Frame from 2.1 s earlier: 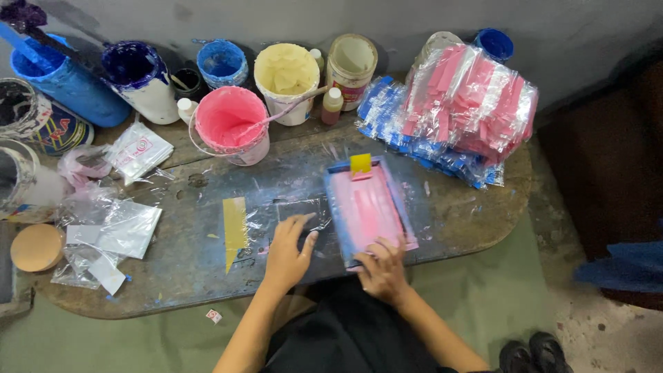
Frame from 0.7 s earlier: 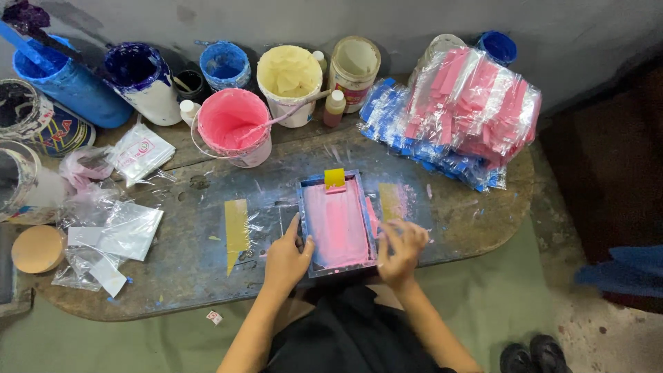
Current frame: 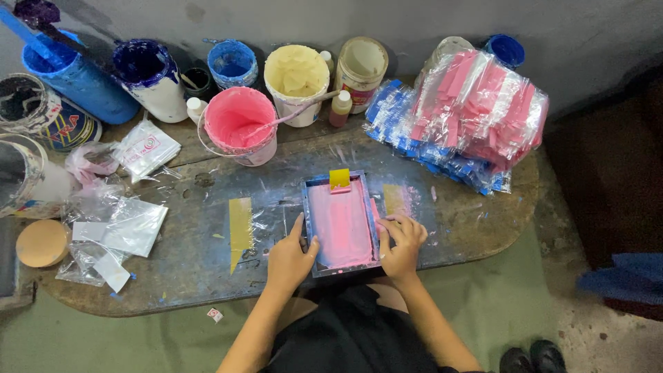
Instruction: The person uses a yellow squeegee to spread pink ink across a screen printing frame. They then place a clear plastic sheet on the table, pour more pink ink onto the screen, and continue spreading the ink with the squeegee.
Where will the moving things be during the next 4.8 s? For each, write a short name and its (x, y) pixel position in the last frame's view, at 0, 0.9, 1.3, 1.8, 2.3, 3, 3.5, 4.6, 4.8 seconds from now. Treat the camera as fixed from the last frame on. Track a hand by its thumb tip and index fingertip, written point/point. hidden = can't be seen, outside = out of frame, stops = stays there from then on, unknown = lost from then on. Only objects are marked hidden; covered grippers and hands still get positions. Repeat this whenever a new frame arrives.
yellow squeegee: (340, 179) (338, 201) (345, 243) (322, 210) (343, 220) (338, 187) (352, 193) (356, 206) (344, 178)
left hand: (314, 240)/(302, 216) (312, 217)/(309, 196) stops
right hand: (381, 227)/(378, 223) (346, 207)/(343, 201) (354, 242)/(349, 240) (331, 208)/(329, 209) (354, 218)/(356, 223) (354, 184)/(349, 188) (369, 195)/(363, 196) (361, 210)/(365, 205) (347, 182)/(349, 178)

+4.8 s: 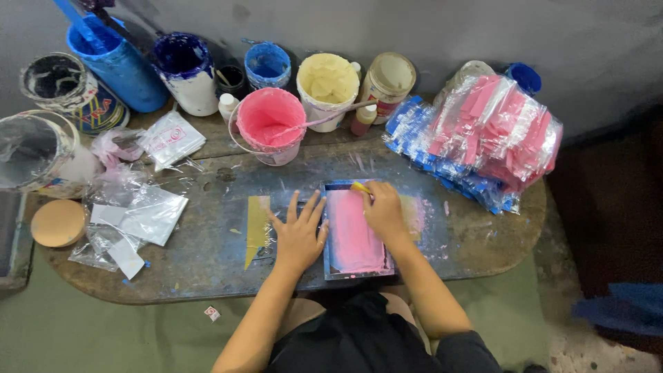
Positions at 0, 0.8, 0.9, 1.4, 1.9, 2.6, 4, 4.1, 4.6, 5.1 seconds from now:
yellow squeegee: (360, 189) (337, 223) (337, 233) (352, 265) (360, 223) (378, 196) (358, 191) (352, 192) (355, 256) (361, 188)
left hand: (325, 224)/(325, 201) (320, 219)/(325, 198) (319, 219)/(324, 198) (321, 219)/(323, 199) (326, 225)/(323, 202) (283, 247)/(280, 219) (333, 257)/(326, 217) (333, 257)/(326, 218) (331, 252)/(325, 219) (329, 258)/(325, 220)
right hand: (362, 192)/(364, 188) (345, 219)/(336, 219) (347, 228)/(338, 229) (356, 265)/(348, 263) (371, 222)/(363, 219) (382, 200)/(380, 195) (369, 195)/(362, 191) (362, 195)/(354, 192) (365, 258)/(355, 258) (373, 191)/(366, 189)

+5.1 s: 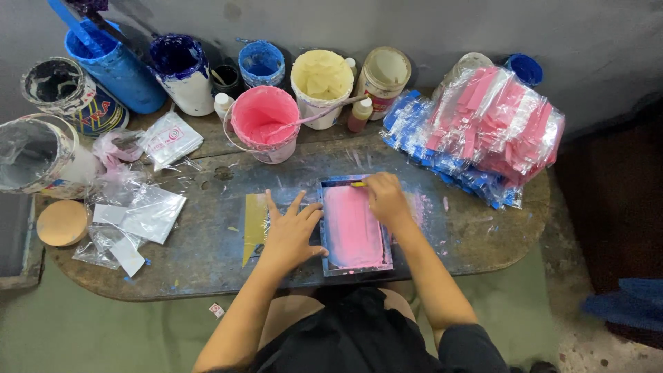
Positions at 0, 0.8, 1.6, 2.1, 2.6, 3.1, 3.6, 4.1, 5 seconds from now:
yellow squeegee: (358, 183) (362, 249) (342, 193) (346, 230) (350, 253) (365, 223) (352, 180) stops
left hand: (326, 254)/(321, 216) (325, 251)/(318, 215) (323, 252)/(318, 216) (324, 251)/(318, 216) (323, 251)/(318, 217) (324, 253)/(319, 217) (291, 231)/(286, 217) (315, 233)/(303, 244) (322, 227)/(310, 234)
right hand: (370, 186)/(363, 185) (373, 257)/(366, 251) (356, 194)/(345, 192) (358, 232)/(347, 228) (365, 258)/(352, 250) (375, 222)/(370, 218) (355, 175)/(355, 171) (401, 194)/(399, 193) (393, 209)/(390, 209)

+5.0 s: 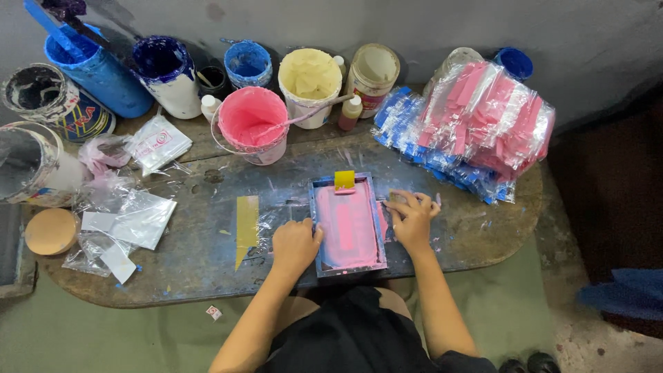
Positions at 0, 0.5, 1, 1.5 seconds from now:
blue screen printing frame with pink ink: (347, 225) (348, 223) (347, 222) (295, 224)
left hand: (318, 227)/(306, 234) (318, 226)/(306, 234) (317, 225)/(306, 234) (263, 231)/(251, 238)

